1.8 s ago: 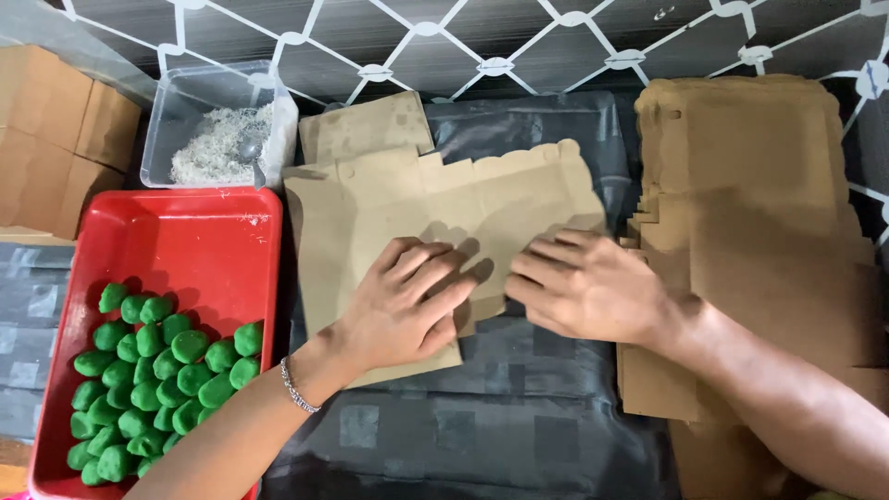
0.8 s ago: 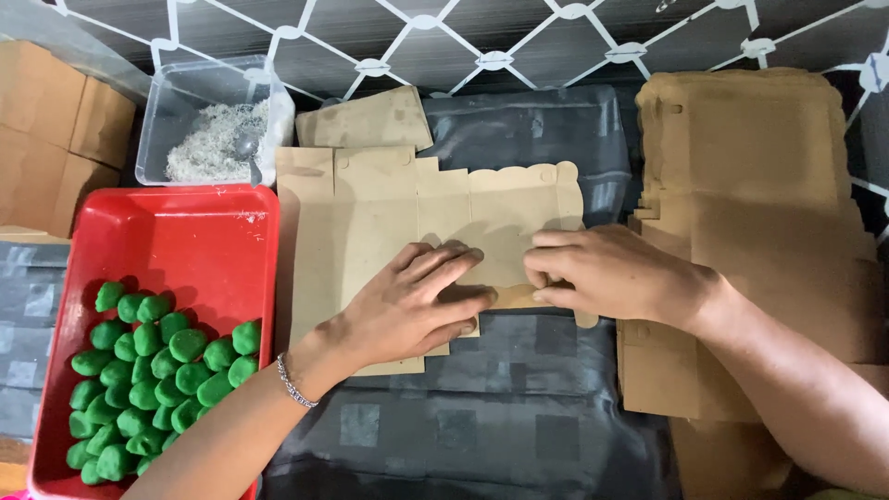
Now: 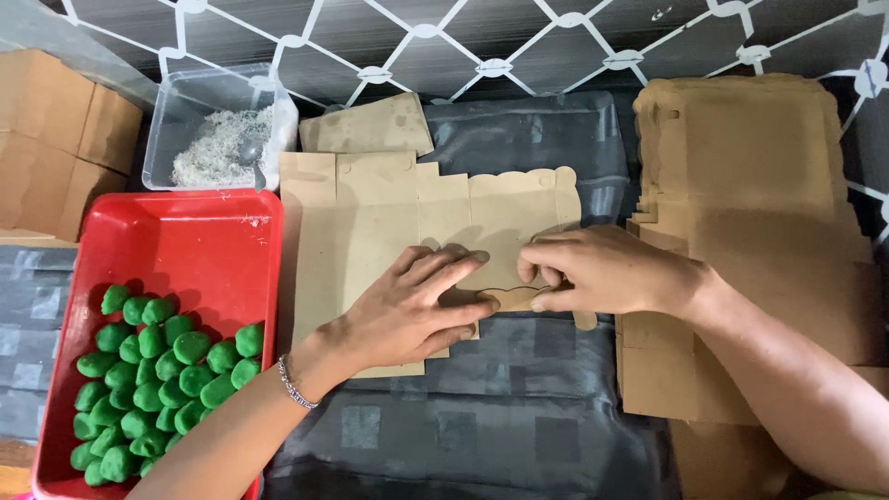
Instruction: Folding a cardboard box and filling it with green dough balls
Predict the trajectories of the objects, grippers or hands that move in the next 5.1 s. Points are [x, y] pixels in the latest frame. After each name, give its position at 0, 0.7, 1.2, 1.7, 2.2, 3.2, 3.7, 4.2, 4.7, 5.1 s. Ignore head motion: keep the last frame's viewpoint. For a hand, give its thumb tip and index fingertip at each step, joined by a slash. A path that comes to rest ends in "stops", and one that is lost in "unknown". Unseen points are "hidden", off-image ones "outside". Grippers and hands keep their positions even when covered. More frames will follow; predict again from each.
right hand: [536, 306]/[545, 288] [528, 306]/[547, 287] [509, 310]/[537, 288] [525, 302]/[552, 287] [516, 310]/[507, 318] [527, 301]/[510, 315] [531, 299]/[510, 317] [529, 309]/[523, 319] [514, 300]/[507, 300] [515, 302]/[519, 301]

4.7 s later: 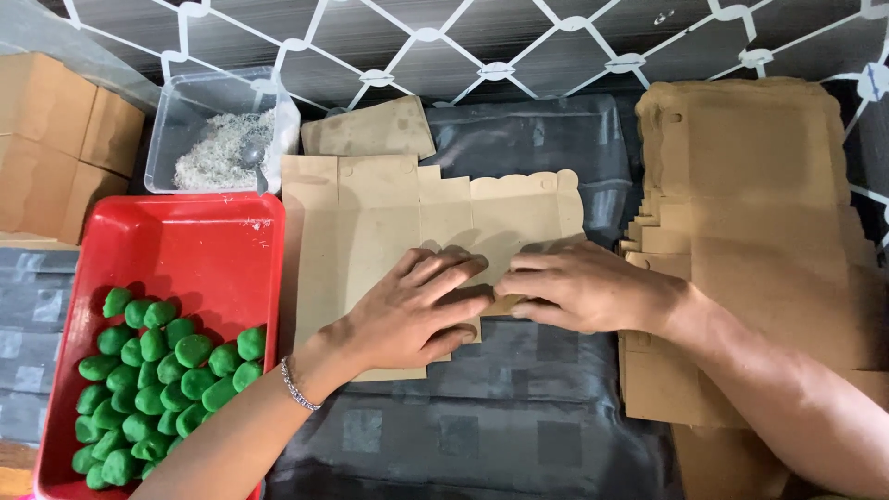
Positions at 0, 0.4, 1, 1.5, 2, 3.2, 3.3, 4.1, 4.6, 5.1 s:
left hand: [476, 333]/[494, 303] [467, 330]/[492, 317] [471, 330]/[493, 315] [471, 333]/[480, 311] [474, 334]/[492, 306] [474, 334]/[492, 303] [474, 334]/[488, 306] [466, 334]/[492, 318] [467, 329]/[495, 316] [469, 331]/[479, 315]
right hand: [514, 303]/[508, 302] [516, 304]/[519, 304] [506, 312]/[521, 299] [520, 305]/[530, 299] [507, 310]/[526, 299] [534, 305]/[530, 318] [531, 303]/[519, 322] [538, 304]/[537, 310] [511, 308]/[511, 291] [514, 309]/[497, 280]

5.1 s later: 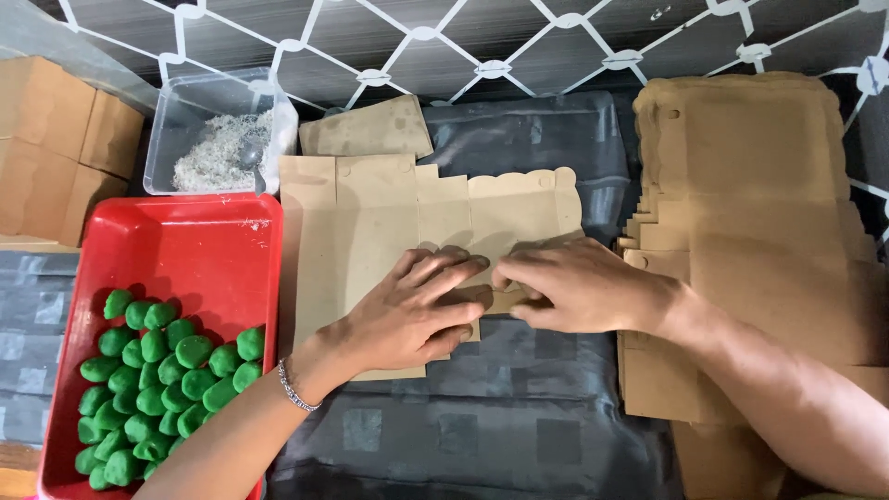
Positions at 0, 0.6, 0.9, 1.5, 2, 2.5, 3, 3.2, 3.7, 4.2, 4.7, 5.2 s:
left hand: [469, 329]/[479, 313] [472, 330]/[486, 315] [468, 330]/[486, 314] [471, 332]/[487, 316] [475, 333]/[479, 317] [475, 332]/[475, 314] [473, 331]/[481, 306] [473, 330]/[489, 296] [465, 328]/[505, 321] [469, 331]/[497, 323] stops
right hand: [513, 307]/[496, 279] [503, 307]/[491, 274] [509, 305]/[491, 276] [531, 304]/[523, 300] [558, 305]/[530, 298] [570, 304]/[530, 302] [541, 309]/[511, 283] [552, 316]/[546, 311] [590, 318]/[567, 313] [581, 294]/[574, 307] [570, 304]/[575, 297] [597, 293]/[570, 299]

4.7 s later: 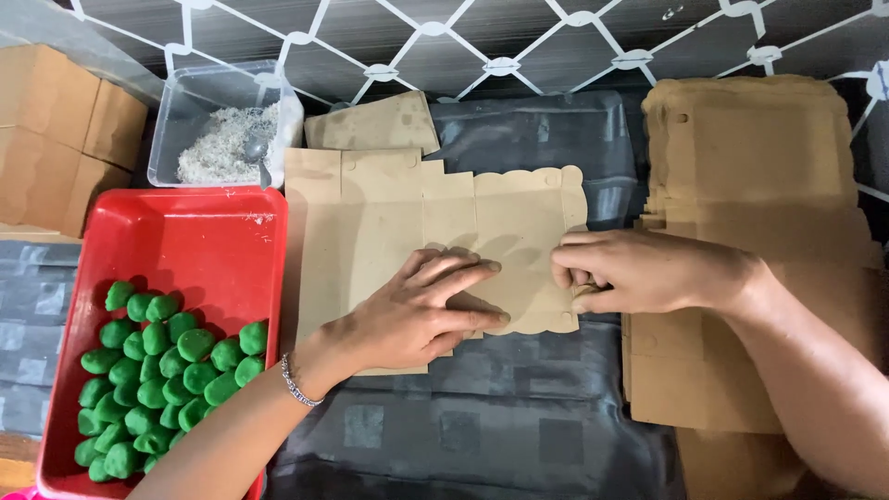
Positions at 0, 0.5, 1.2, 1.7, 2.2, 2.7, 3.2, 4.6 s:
left hand: [472, 326]/[502, 322] [472, 327]/[502, 321] [470, 325]/[502, 321] [469, 326]/[503, 320] [473, 327]/[503, 321] [470, 328]/[502, 320] [471, 328]/[502, 322] [485, 356]/[497, 292]
right hand: [575, 303]/[580, 296] [602, 293]/[575, 298] [577, 304]/[575, 294] [577, 304]/[570, 295] [580, 304]/[568, 295] [580, 305]/[566, 294] [599, 297]/[565, 295] [573, 292]/[561, 277]

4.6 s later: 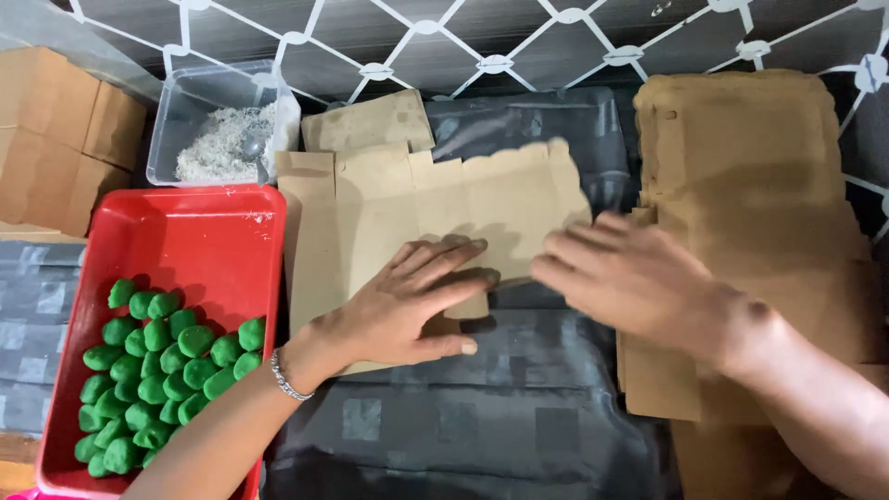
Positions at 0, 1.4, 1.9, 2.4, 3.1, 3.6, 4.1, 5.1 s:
brown cardboard box blank with scalloped edge: [431, 233] [595, 194] [621, 197] [617, 173] [622, 164] [619, 165] [610, 164] [597, 162]
left hand: [481, 349]/[493, 285] [425, 228]/[445, 226] [532, 225]/[570, 211] [543, 238]/[553, 250] [552, 224]/[554, 228] [549, 224]/[537, 246] [528, 227]/[535, 254] [529, 233]/[568, 217]
right hand: [569, 285]/[556, 269] [546, 278]/[519, 284] [526, 279]/[528, 295] [572, 258]/[551, 287] [572, 236]/[565, 269] [574, 249]/[565, 270] [564, 251]/[555, 271] [529, 259]/[537, 260]

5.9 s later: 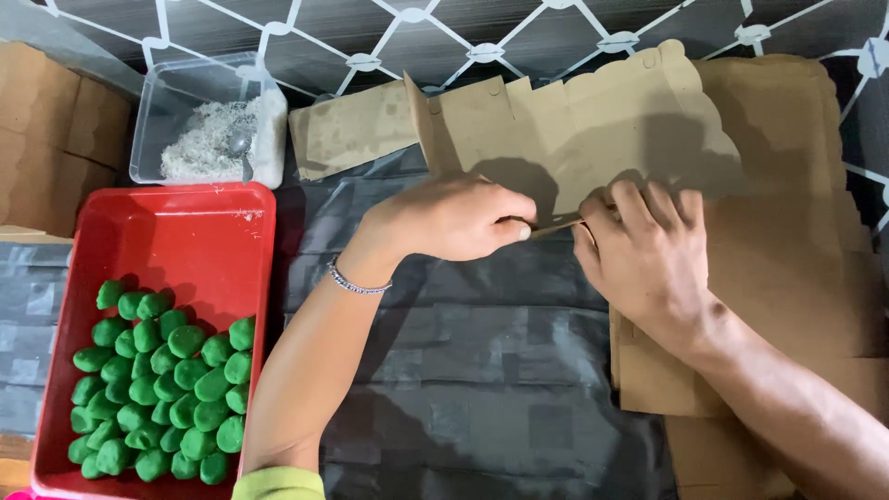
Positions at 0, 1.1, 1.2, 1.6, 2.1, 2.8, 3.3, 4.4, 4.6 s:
brown cardboard box blank with scalloped edge: [569, 146] [564, 148] [565, 148] [564, 148] [563, 149] [564, 149] [560, 155] [554, 154] [549, 154]
left hand: [522, 225]/[504, 247] [523, 214]/[537, 228] [525, 219]/[536, 231] [524, 224]/[534, 229] [520, 227]/[521, 219] [522, 221]/[540, 235] [537, 223]/[552, 230] [520, 255]/[511, 245] [518, 242]/[512, 229]
right hand: [593, 212]/[595, 214] [594, 198]/[586, 192] [594, 200]/[587, 190] [594, 202]/[589, 191] [595, 200]/[584, 207] [552, 238]/[521, 244] [561, 242]/[527, 243] [583, 210]/[573, 206] [582, 213]/[567, 226]

